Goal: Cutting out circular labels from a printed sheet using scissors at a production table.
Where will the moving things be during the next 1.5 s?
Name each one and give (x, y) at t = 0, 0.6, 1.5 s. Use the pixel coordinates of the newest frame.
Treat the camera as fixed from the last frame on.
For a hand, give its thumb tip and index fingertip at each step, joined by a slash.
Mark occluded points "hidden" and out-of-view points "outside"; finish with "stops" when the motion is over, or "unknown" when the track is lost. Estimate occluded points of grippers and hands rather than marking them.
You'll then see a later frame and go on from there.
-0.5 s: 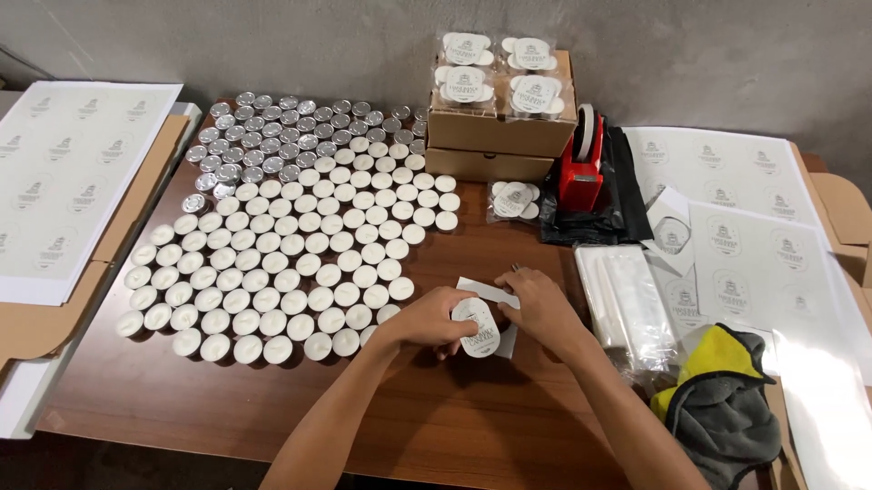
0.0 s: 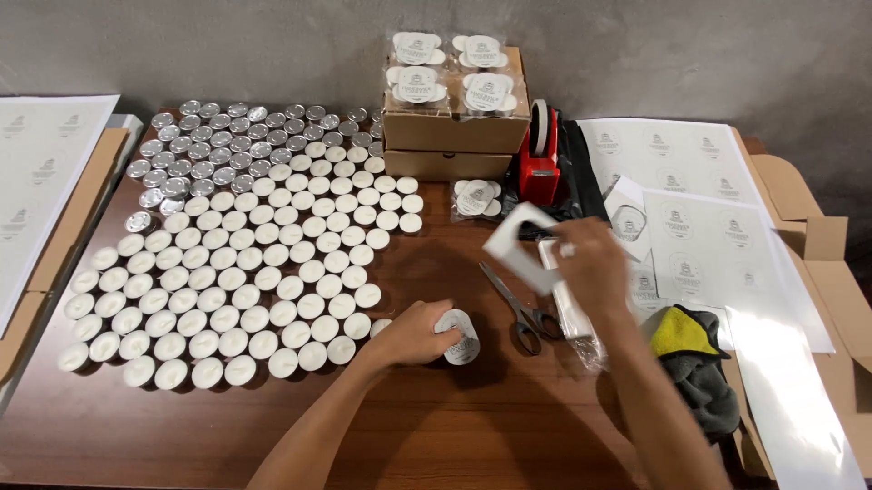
white oval printed label: (458, 336) (462, 332) (446, 270)
white paper offcut with oval hole: (527, 248) (656, 262) (667, 259)
left hand: (457, 333)/(443, 337) (461, 326)/(457, 299) (434, 305)/(442, 275)
right hand: (560, 244)/(556, 237) (624, 272)/(623, 255) (469, 303)/(454, 282)

